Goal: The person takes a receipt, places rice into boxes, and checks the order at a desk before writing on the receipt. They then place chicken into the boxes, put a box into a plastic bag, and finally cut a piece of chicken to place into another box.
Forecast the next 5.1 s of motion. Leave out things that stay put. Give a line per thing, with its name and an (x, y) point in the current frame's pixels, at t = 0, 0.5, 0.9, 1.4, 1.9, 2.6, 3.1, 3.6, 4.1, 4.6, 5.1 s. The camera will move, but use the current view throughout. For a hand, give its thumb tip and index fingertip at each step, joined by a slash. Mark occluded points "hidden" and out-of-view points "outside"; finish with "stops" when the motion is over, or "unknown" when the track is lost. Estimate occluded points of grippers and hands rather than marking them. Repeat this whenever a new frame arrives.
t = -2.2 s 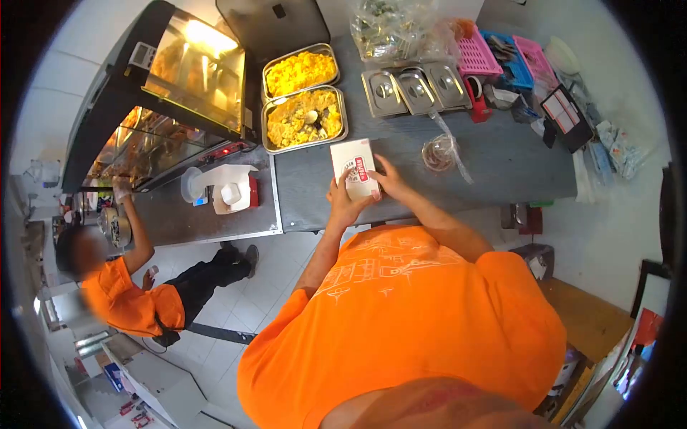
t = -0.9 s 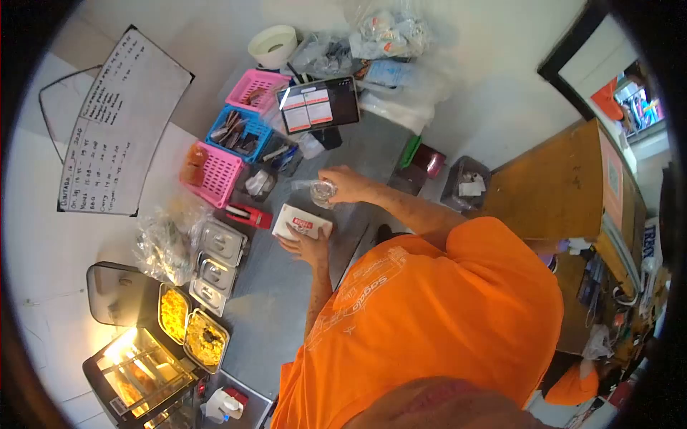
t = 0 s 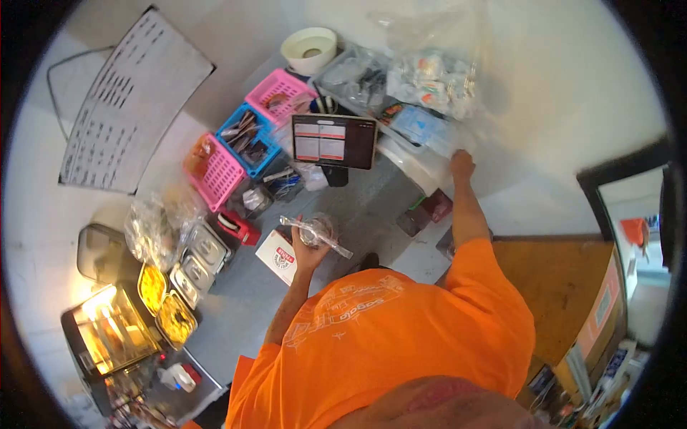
clear plastic carrier bag: (435, 161) (441, 158) (293, 297) (204, 391) (202, 370) (216, 366) (202, 362) (228, 360) (239, 336) (233, 357) (227, 341)
left hand: (332, 241)/(301, 218) (333, 265)/(292, 239) (258, 308)/(258, 299) (192, 412)/(202, 406) (189, 407)/(185, 389) (213, 378)/(213, 372) (207, 386)/(209, 387) (225, 371)/(220, 370) (245, 372)/(242, 369) (225, 394)/(223, 381) (199, 372)/(197, 368)
right hand: (452, 156)/(457, 153) (458, 140)/(460, 139) (305, 244)/(305, 236) (168, 316)/(175, 331) (195, 293)/(192, 292) (195, 324)/(197, 311) (200, 328)/(202, 320) (211, 338)/(204, 332) (272, 318)/(270, 316) (223, 338)/(225, 337) (217, 314)/(219, 308)

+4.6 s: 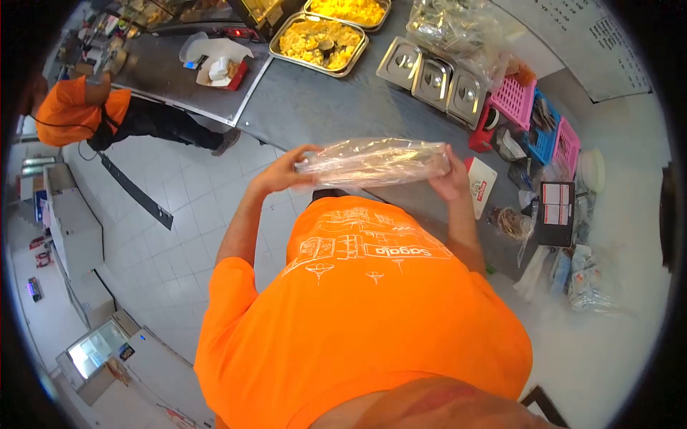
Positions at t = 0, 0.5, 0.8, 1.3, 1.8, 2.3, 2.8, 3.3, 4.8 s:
clear plastic carrier bag: (376, 162) (347, 128) (355, 144) (355, 144) (355, 144) (355, 144) (355, 144) (355, 144) (350, 151)
white paper receipt: hidden hidden hidden (271, 73) (458, 156) (447, 148) (436, 144) (434, 145) (437, 137)
blue pen: hidden hidden hidden hidden hidden (528, 171) (446, 172) (432, 174) (434, 136)
left hand: (303, 164)/(314, 149) (271, 95)/(273, 90) (220, 64)/(219, 54) (268, 77)/(269, 65) (433, 167)/(448, 150) (427, 168)/(435, 146) (419, 170)/(431, 145) (419, 171)/(432, 145) (335, 167)/(327, 131)
right hand: (427, 157)/(417, 153) (399, 117)/(403, 117) (392, 117)/(405, 105) (481, 168)/(489, 168) (528, 175)/(530, 174) (528, 173)/(525, 174) (448, 164)/(444, 165) (434, 162)/(430, 168) (393, 159)/(392, 142)

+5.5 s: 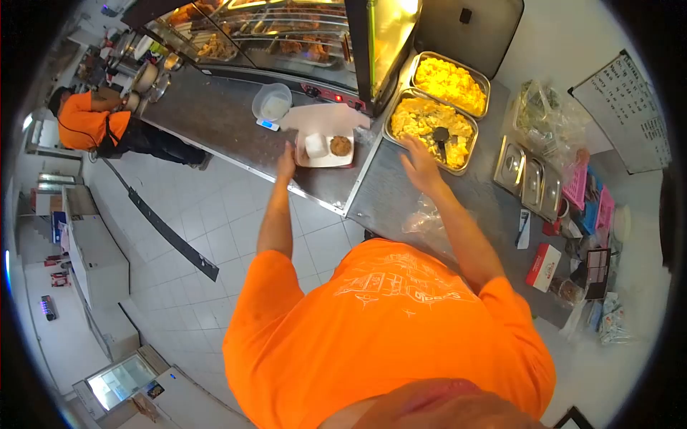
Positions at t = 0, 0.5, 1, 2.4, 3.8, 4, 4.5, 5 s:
white and red takeaway box: (543, 267) (543, 267) (543, 267) (543, 267) (543, 267) (543, 267) (555, 271) (524, 273)
white and red takeaway box: (325, 144) (328, 153) (329, 152) (337, 158) (552, 252) (565, 242) (562, 266) (542, 280)
left hand: (287, 144)/(294, 153) (318, 155)/(309, 152) (311, 160)/(306, 161) (326, 181)/(338, 160) (533, 272)/(553, 253) (547, 264)/(567, 247) (555, 290)/(557, 263) (543, 278)/(540, 268)
right hand: (403, 156)/(401, 140) (347, 147)/(346, 143) (348, 135)/(350, 136) (359, 167)/(351, 159) (562, 242)/(563, 243) (573, 260)/(569, 261) (566, 278)/(564, 275) (547, 282)/(538, 278)

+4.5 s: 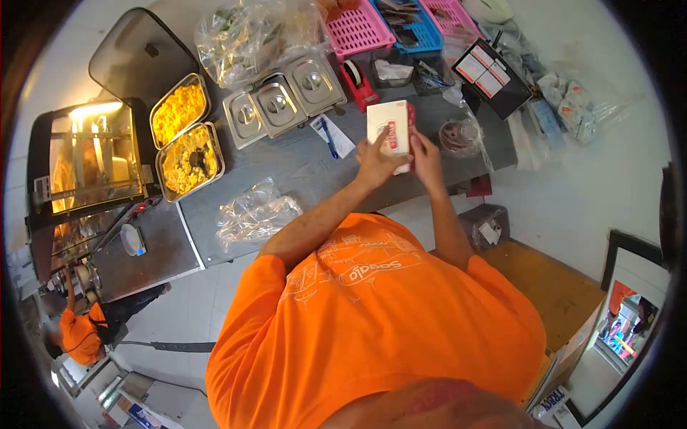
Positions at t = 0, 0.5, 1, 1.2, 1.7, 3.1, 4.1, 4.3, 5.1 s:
white and red takeaway box: (410, 134) (378, 169) (340, 191) (340, 191) (340, 191) (245, 251) hidden hidden hidden
white and red takeaway box: (389, 133) (394, 163) (374, 175) (374, 175) (374, 175) (254, 219) (241, 221) stops
clear plastic carrier bag: (258, 214) (258, 214) (259, 221) (255, 216) (263, 207) (249, 207) (246, 232) (233, 228) (218, 244)
left hand: (407, 164)/(387, 132) (387, 162)/(386, 150) (235, 235)/(223, 226) (226, 239)/(222, 233) (257, 224)/(262, 206) (253, 240)/(249, 233) (221, 254)/(231, 259) (210, 256)/(218, 258) (189, 272)/(197, 266)
right hand: (412, 137)/(414, 133) (404, 157)/(400, 159) (269, 235)/(266, 234) (261, 220)/(245, 203) (271, 225)/(258, 208) (257, 227)/(255, 218) (264, 196)/(280, 187) (248, 196)/(265, 190) (344, 142)/(357, 133)

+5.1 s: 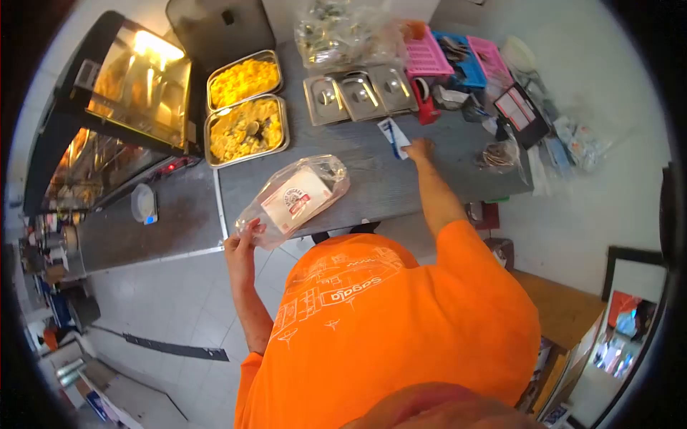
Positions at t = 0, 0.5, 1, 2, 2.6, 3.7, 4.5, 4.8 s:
clear plastic carrier bag: (293, 201) (282, 208) (270, 209) (407, 150) (402, 146) (382, 152) stops
white paper receipt: (395, 137) (365, 161) (386, 145) (418, 121) (418, 121) hidden hidden hidden
left hand: (248, 227)/(257, 223) (250, 235)/(242, 217) (243, 226)/(237, 207) (352, 129)/(357, 132) (346, 125)/(350, 130) (331, 157)/(340, 154) (325, 141)/(328, 140) (328, 158)/(322, 154)
right hand: (402, 147)/(412, 142) (311, 169)/(309, 162) (304, 191)/(290, 166) (454, 83)/(453, 81) (453, 86)/(455, 84) (321, 179)/(322, 175) (522, 70)/(521, 68) (522, 84)/(525, 84)

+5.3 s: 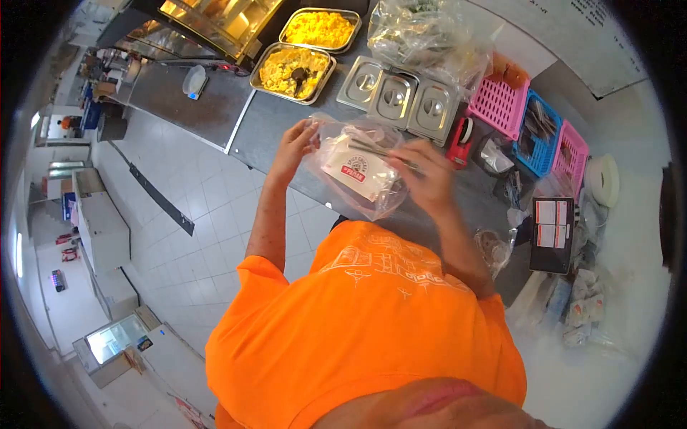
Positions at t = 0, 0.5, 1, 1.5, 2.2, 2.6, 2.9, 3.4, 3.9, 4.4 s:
white and red takeaway box: hidden hidden hidden (314, 188) (354, 206) (375, 216) (390, 223) (431, 228) (370, 192) (366, 200)
white and red takeaway box: (357, 169) (357, 169) (335, 170) (329, 165) (341, 182) (368, 189) (380, 179) (412, 166) (339, 172) (348, 178)
clear plastic carrier bag: (357, 168) (359, 167) (335, 170) (321, 166) (338, 162) (346, 184) (370, 173) (410, 164) (335, 177) (350, 184)
left hand: (314, 126)/(323, 125) (305, 143)/(315, 139) (294, 147)/(294, 147) (286, 137)/(286, 141) (333, 180)/(344, 164) (356, 175)/(370, 170) (374, 136)/(392, 143) (423, 78)/(432, 70) (307, 161)/(303, 152) (350, 184)/(339, 181)
right hand: (405, 159)/(407, 149) (386, 156)/(390, 155) (399, 182)/(412, 186) (383, 173)/(382, 171) (340, 171)/(353, 158) (320, 172)/(329, 158) (373, 228)/(382, 214) (442, 221)/(449, 193) (507, 189)/(507, 189) (516, 184)/(517, 184)

